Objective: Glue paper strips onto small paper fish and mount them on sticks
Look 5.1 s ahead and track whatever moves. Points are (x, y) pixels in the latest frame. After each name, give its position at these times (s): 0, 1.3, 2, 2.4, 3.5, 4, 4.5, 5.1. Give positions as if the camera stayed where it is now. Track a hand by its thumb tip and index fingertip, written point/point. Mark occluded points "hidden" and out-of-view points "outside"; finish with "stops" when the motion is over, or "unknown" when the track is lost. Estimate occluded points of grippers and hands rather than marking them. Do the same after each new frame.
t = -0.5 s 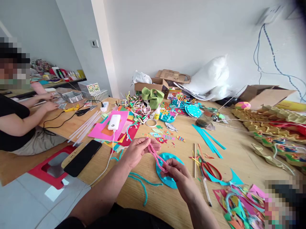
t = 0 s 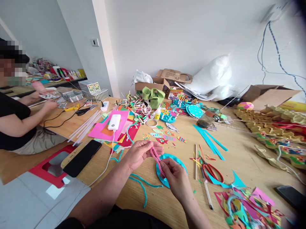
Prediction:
left hand: (154, 143)/(160, 145) (155, 145)/(157, 145) (156, 144)/(158, 144) (156, 143)/(159, 144) (157, 143)/(159, 146) (159, 140)/(159, 144) (153, 132)/(154, 136) (152, 133)/(153, 136)
right hand: (160, 162)/(159, 169) (160, 162)/(157, 170) (164, 166)/(160, 175) (164, 165)/(161, 175) (161, 163)/(158, 172) (159, 163)/(157, 174) (208, 184)/(209, 186) (215, 173)/(213, 173)

